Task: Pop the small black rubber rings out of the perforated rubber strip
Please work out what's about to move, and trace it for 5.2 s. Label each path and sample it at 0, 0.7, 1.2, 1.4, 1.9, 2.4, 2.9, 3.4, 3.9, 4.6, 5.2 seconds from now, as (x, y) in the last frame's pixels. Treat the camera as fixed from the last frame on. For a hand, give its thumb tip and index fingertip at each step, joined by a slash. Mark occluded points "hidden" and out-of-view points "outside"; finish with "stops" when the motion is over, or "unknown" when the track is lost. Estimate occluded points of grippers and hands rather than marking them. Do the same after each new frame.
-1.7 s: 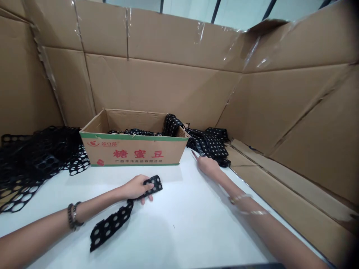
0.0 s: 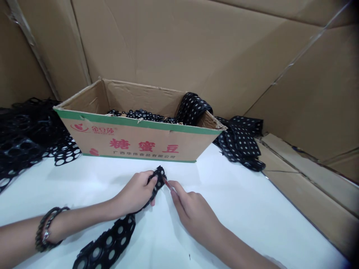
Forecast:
black perforated rubber strip: (127, 220) (124, 237) (125, 232) (125, 226) (125, 222) (124, 237) (128, 220) (126, 228) (129, 222) (131, 217) (133, 222)
small red pick tool: (168, 185) hidden hidden hidden (168, 187) (168, 189) (168, 192) (163, 190) (164, 185) (186, 172) hidden
left hand: (159, 176)/(160, 186) (157, 190)/(155, 198) (159, 186)/(158, 195) (159, 183)/(158, 193) (158, 180)/(156, 190) (161, 197)/(160, 203) (162, 185)/(152, 196) (161, 188)/(152, 199) (162, 186)/(153, 196) (158, 177)/(156, 186) (159, 181)/(156, 192)
right hand: (174, 192)/(168, 188) (176, 202)/(166, 190) (177, 197)/(168, 176) (173, 189)/(166, 175) (171, 192)/(166, 176) (174, 203)/(164, 187) (173, 200)/(175, 207) (178, 209)/(168, 201) (176, 201)/(166, 188) (189, 175)/(182, 169) (172, 194)/(165, 188)

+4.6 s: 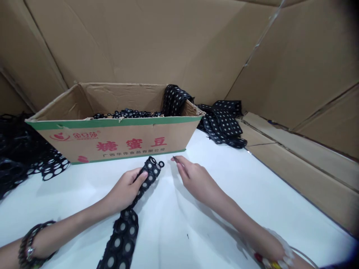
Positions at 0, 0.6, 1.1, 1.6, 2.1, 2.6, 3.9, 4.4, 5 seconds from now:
black perforated rubber strip: (128, 213) (130, 217) (129, 219) (127, 216) (130, 215) (133, 207) (136, 221) (130, 219) (129, 217)
small red pick tool: (176, 161) hidden hidden (161, 172) (156, 181) hidden hidden hidden (157, 181)
left hand: (149, 171)/(149, 180) (151, 174)/(150, 186) (151, 178)/(147, 190) (153, 179)/(151, 190) (152, 178)/(147, 189) (153, 177)/(150, 184) (148, 181)/(145, 193) (149, 178)/(142, 191) (148, 176)/(143, 188)
right hand: (178, 163)/(172, 159) (166, 184)/(159, 180) (166, 184)/(158, 174) (164, 176)/(161, 175) (165, 189)/(156, 177) (175, 179)/(163, 166) (170, 194)/(158, 186) (173, 188)/(161, 180) (166, 188)/(165, 188)

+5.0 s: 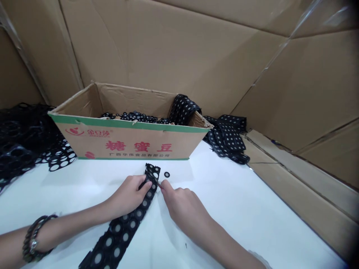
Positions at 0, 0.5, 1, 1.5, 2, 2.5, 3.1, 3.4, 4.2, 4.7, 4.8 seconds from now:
black perforated rubber strip: (130, 218) (133, 229) (134, 219) (131, 218) (133, 225) (129, 220) (130, 218) (131, 218) (138, 228) stops
left hand: (153, 180)/(145, 191) (151, 187)/(147, 199) (154, 182)/(146, 193) (153, 182)/(147, 193) (150, 185)/(145, 196) (151, 181)/(147, 193) (151, 179)/(146, 191) (151, 180)/(147, 191) (151, 190)/(150, 200) (150, 193)/(151, 202) (150, 194)/(152, 203)
right hand: (168, 194)/(166, 194) (169, 202)/(156, 192) (167, 187)/(164, 186) (163, 186)/(162, 188) (167, 197)/(156, 188) (165, 189)/(159, 188) (164, 193)/(166, 198) (163, 192)/(167, 197) (169, 202)/(158, 194) (167, 201)/(157, 191) (167, 201)/(158, 190)

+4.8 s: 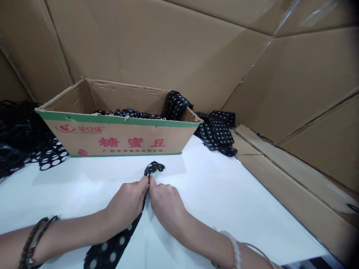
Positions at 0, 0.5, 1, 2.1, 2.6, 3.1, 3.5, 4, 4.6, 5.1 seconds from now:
black perforated rubber strip: (134, 221) (128, 211) (127, 210) (132, 215) (127, 209) (127, 203) (133, 200) (134, 202) (132, 206) (128, 204)
small red pick tool: hidden (151, 176) (153, 176) hidden (156, 175) (176, 159) (174, 166) (157, 180) hidden hidden
small black rubber ring: hidden hidden hidden hidden hidden (171, 156) (169, 165) (164, 163) stops
left hand: (144, 187)/(146, 196) (143, 173)/(139, 185) (144, 172)/(143, 182) (143, 188)/(144, 196) (145, 172)/(144, 181) (144, 170)/(144, 178) (150, 179)/(151, 185) (148, 175)/(149, 186) (145, 179)/(137, 190) (149, 181)/(139, 190)
right hand: (161, 193)/(152, 183) (156, 182)/(155, 185) (156, 179)/(148, 171) (151, 186)/(148, 187) (156, 177)/(147, 172) (179, 159)/(171, 155) (175, 169)/(174, 157) (160, 183)/(163, 186) (163, 188)/(155, 184) (159, 185)/(151, 173)

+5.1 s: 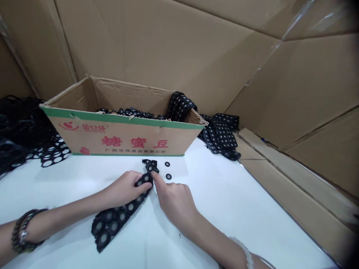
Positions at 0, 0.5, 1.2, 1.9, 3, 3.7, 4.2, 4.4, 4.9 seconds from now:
black perforated rubber strip: (130, 205) (128, 205) (131, 205) (128, 206) (132, 212) (132, 224) (128, 227) (130, 229) (138, 207)
small red pick tool: hidden (156, 181) (155, 179) (157, 179) (160, 180) hidden hidden hidden (160, 172)
left hand: (151, 183)/(141, 191) (151, 183)/(152, 192) (153, 190)/(143, 192) (151, 182)/(144, 190) (152, 177)/(153, 185) (148, 189)/(142, 199) (147, 191)/(142, 202) (148, 192)/(143, 202) (148, 181)/(144, 190)
right hand: (162, 187)/(153, 174) (157, 180)/(149, 174) (156, 184)/(150, 172) (156, 180)/(148, 171) (163, 183)/(157, 168) (168, 201)/(151, 177) (164, 199)/(151, 179) (163, 198)/(151, 180) (165, 183)/(159, 167)

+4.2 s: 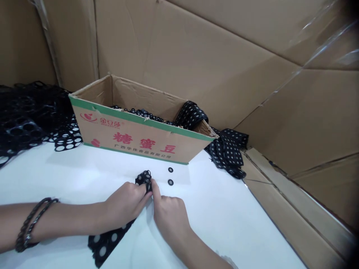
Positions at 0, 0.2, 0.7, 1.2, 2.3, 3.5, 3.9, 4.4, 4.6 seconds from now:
black perforated rubber strip: (126, 224) (127, 226) (138, 206) (136, 202) (135, 202) (137, 203) (138, 202) (141, 199) (143, 199)
small red pick tool: hidden hidden (163, 177) (169, 172) (156, 179) (154, 183) (156, 180) (157, 183) (155, 184)
left hand: (149, 192)/(142, 202) (150, 193)/(143, 202) (152, 182)/(146, 191) (149, 176)/(145, 187) (149, 177)/(141, 187) (150, 178)/(141, 187) (151, 181)/(143, 189) (152, 188)/(153, 191) (153, 186)/(150, 192)
right hand: (164, 204)/(153, 181) (162, 203)/(153, 183) (166, 188)/(163, 171) (173, 180)/(166, 171) (162, 186)/(158, 184) (164, 196)/(159, 195) (164, 191)/(160, 187) (162, 188)/(162, 191) (161, 193)/(161, 193)

